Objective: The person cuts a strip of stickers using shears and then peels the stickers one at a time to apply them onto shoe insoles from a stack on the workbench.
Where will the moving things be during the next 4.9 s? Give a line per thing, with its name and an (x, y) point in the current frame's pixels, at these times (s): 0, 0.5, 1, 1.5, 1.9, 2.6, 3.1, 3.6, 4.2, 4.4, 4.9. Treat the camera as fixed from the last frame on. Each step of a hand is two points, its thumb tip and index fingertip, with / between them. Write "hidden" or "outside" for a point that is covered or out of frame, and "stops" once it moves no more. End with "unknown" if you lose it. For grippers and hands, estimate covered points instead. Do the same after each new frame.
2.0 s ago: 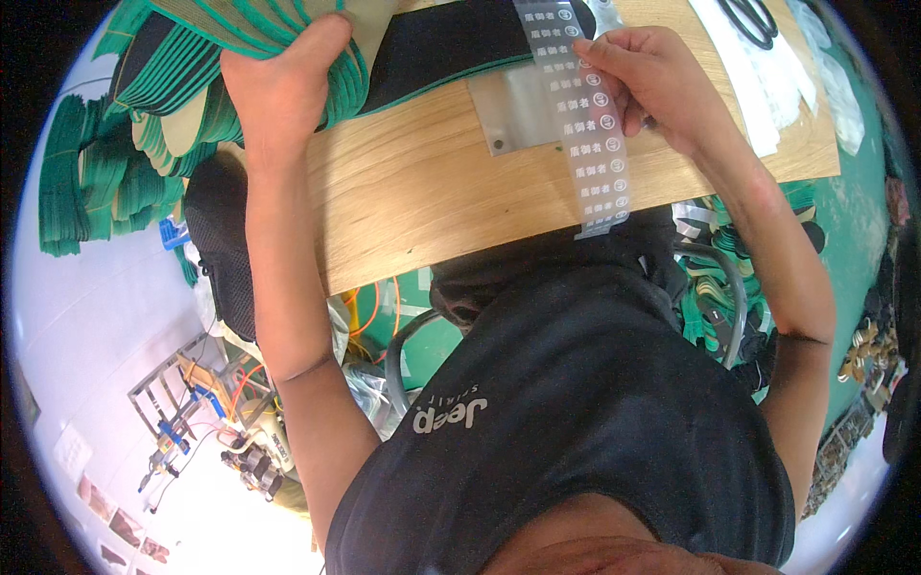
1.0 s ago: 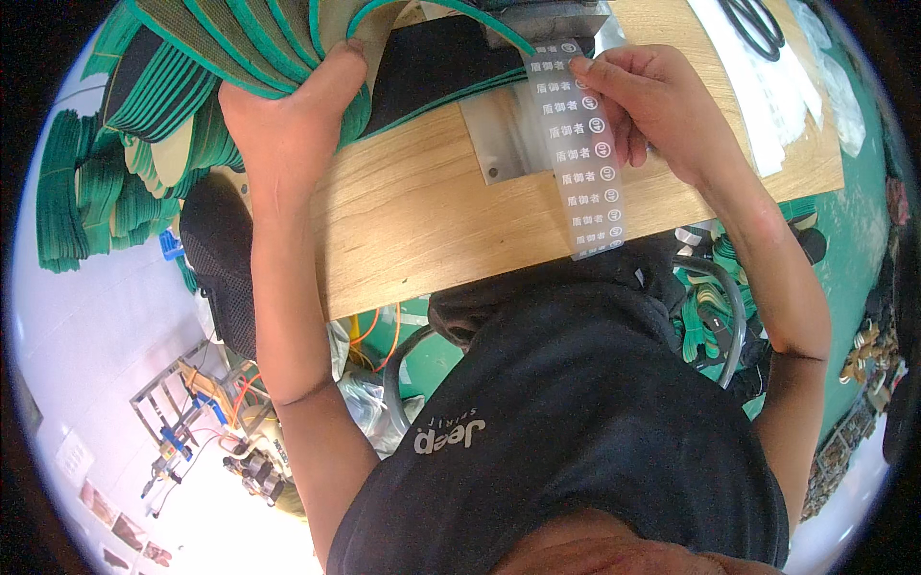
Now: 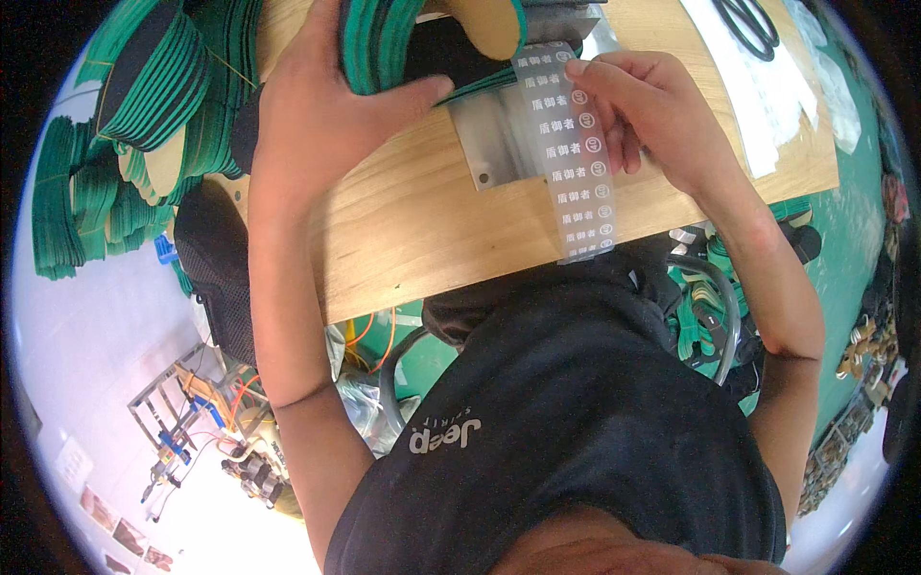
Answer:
clear strip of white logo stickers: (573, 147) (595, 157) (563, 155) (574, 141) (575, 153) (624, 161) (583, 173) (577, 142) (574, 138) (573, 137) (582, 157)
stack of black and green insoles: (403, 50) (405, 57) (332, 89) (337, 83) (348, 80) (405, 72) (367, 95) (320, 97) (324, 93) (325, 95) (336, 93)
left hand: (421, 83)/(371, 26) (421, 75)/outside (301, 56)/(280, 25) (304, 56)/(275, 21) (297, 53)/(260, 24) (438, 110)/(405, 8) (363, 84)/(337, 32) (279, 76)/(244, 42) (290, 78)/(255, 41) (291, 79)/(259, 43) (308, 75)/(281, 49)
right hand: (569, 65)/(579, 113) (620, 42)/(614, 73) (561, 56)/(583, 94) (562, 57)/(579, 93) (564, 57)/(575, 97) (666, 53)/(659, 80) (600, 46)/(600, 80) (569, 58)/(590, 97) unknown

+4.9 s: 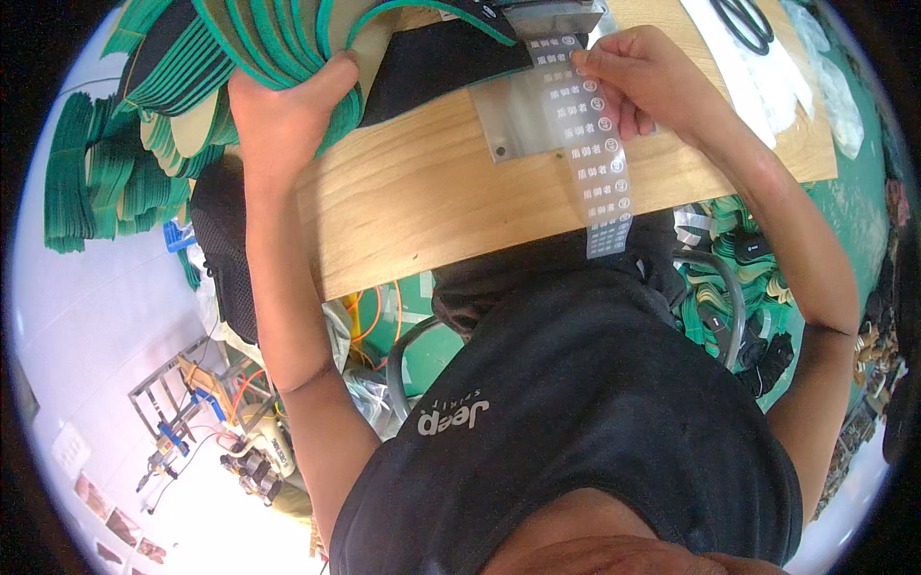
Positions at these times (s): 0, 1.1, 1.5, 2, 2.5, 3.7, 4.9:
stack of black and green insoles: (363, 69) (400, 94) (379, 187) (721, 33) outside (800, 39) (800, 39)
stack of black and green insoles: (173, 69) (173, 69) (173, 69) (173, 69) (194, 35) (379, 135) (490, 148)
left hand: (335, 56)/(309, 31) (394, 111)/(363, 59) (380, 223)/(325, 131) (132, 137)/(98, 94) (154, 115)/(156, 34) (308, 60)/(295, 28) (458, 206)/(398, 88)
right hand: (575, 53)/(595, 92) (531, 138)/(506, 92) (465, 182)/(434, 102) (757, 112)/(775, 24) unknown

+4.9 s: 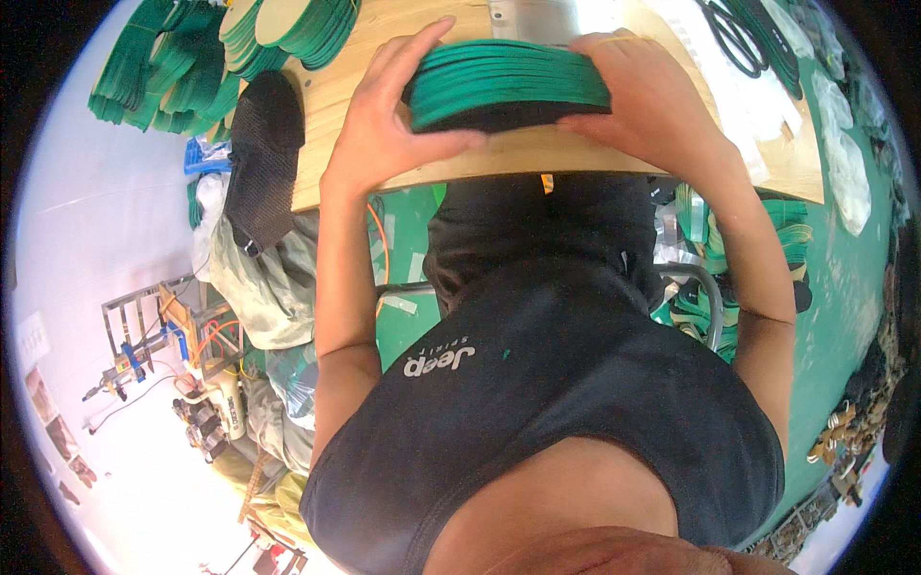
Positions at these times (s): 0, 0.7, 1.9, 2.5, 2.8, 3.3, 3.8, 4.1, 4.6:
stack of black and green insoles: (507, 86) (521, 93) (514, 60) (498, 43) (493, 21) (488, 17) (484, 23) (496, 16) (496, 16)
left hand: (471, 133)/(449, 29) (446, 114)/(426, 48) (419, 115)/(388, 40) (417, 104)/(364, 19) (407, 79)/(344, 14) (404, 73)/(351, 9) (399, 81)/(350, 14) (359, 79)/(316, 37) (578, 51)/(586, 29)
right hand: (579, 114)/(577, 48) (618, 121)/(624, 55) (603, 105)/(625, 37) (611, 77)/(616, 25) (599, 54)/(602, 9) (599, 43)/(601, 5) (598, 49)/(594, 15) (637, 37)/outside (682, 22)/(687, 12)

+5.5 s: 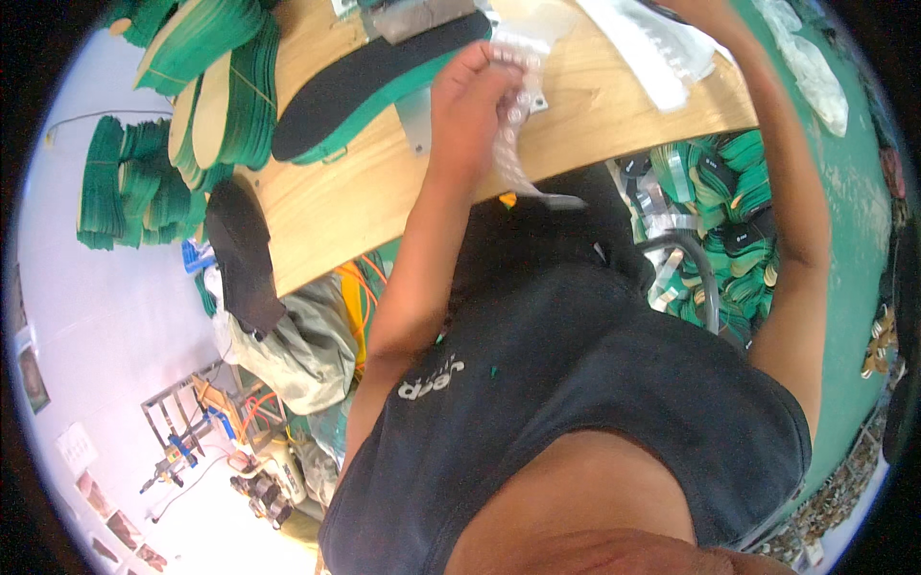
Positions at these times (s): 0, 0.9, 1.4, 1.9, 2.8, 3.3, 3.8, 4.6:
clear strip of white logo stickers: (512, 115) (510, 117) (509, 122) (517, 133) (526, 142) (530, 147) (562, 186) (540, 145)
black shears: hidden (649, 157) (627, 163) (620, 145) (617, 141) (621, 149) (635, 195) (668, 15)
left hand: (519, 57)/(528, 61) (508, 80)/(520, 94) (508, 83)/(519, 86) (519, 93)/(521, 97) (535, 106)/(540, 106) (536, 109)/(538, 114) (574, 148)/(569, 149) (525, 125)/(547, 113)
right hand: outside (677, 207)/(617, 143) (648, 222)/(606, 156) (638, 197)/(599, 138) (637, 216)/(601, 127) (652, 209)/(599, 149) (669, 267)/(614, 185) (592, 65)/(586, 46)

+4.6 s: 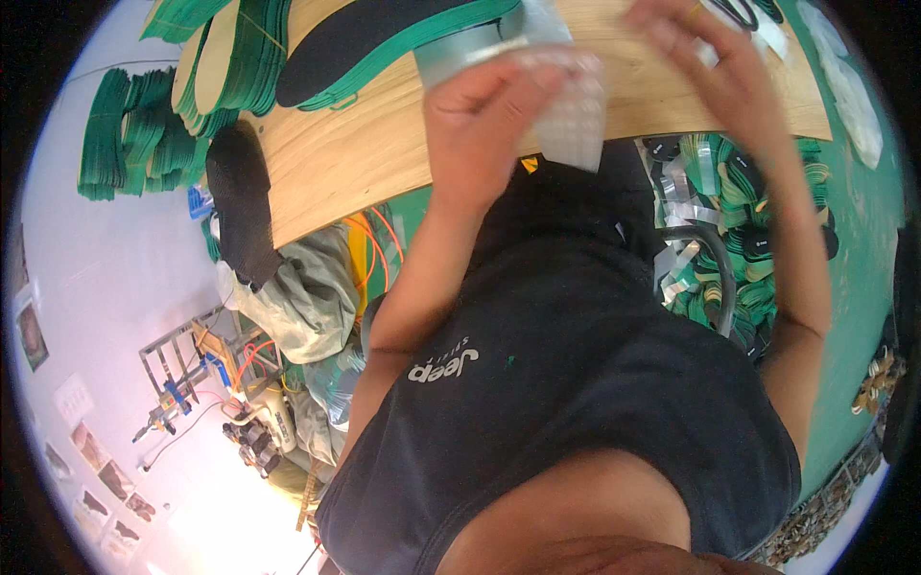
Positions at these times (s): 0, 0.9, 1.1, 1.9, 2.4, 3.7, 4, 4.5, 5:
clear strip of white logo stickers: (573, 103) (532, 71) (532, 68) (541, 74) (537, 81) (557, 79) (544, 85) (545, 84) (531, 82)
stack of black and green insoles: (391, 36) (403, 25) (402, 21) (401, 18) (405, 22) (405, 30) (411, 30) stops
left hand: (559, 79)/(585, 70) (441, 18)/outside (445, 22)/outside (439, 25)/outside (442, 28)/outside (373, 11)/(379, 5) (332, 14)/(348, 16) (336, 16)/(333, 33) (355, 7)/outside
right hand: (638, 31)/(633, 11) (513, 6)/(510, 35) (499, 4)/(494, 29) (516, 1)/(504, 25) (524, 4)/(512, 27) outside/(556, 15) (530, 3)/(528, 28) outside/(526, 20) outside/(520, 28)

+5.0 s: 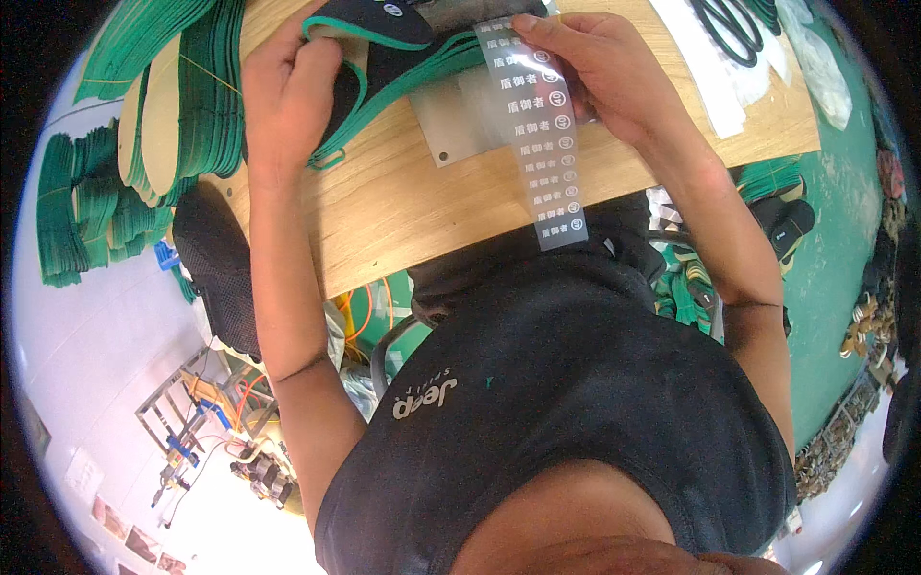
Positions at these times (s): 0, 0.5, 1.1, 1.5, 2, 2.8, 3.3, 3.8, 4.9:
clear strip of white logo stickers: (540, 126) (535, 124) (550, 116) (550, 120) (536, 129) (577, 111) (555, 99) (545, 117) (566, 93)
stack of black and green insoles: (396, 65) (391, 49) (386, 59) (380, 64) (390, 70) (388, 47) (370, 73) (374, 71) (389, 47)
left hand: (321, 39)/(328, 17) (409, 63)/(383, 33) (305, 35)/(297, 24) (309, 41)/(326, 23) (341, 42)/(341, 25) (426, 64)/outside (323, 45)/(329, 12) (306, 42)/(322, 26) (412, 70)/outside
right hand: (523, 24)/(524, 59) (540, 38)/(538, 63) (547, 34)/(545, 56) (540, 35)/(543, 64) (535, 32)/(541, 63) (596, 24)/(580, 40) (571, 12)/(556, 28) (540, 33)/(543, 62) (591, 33)/(577, 46)

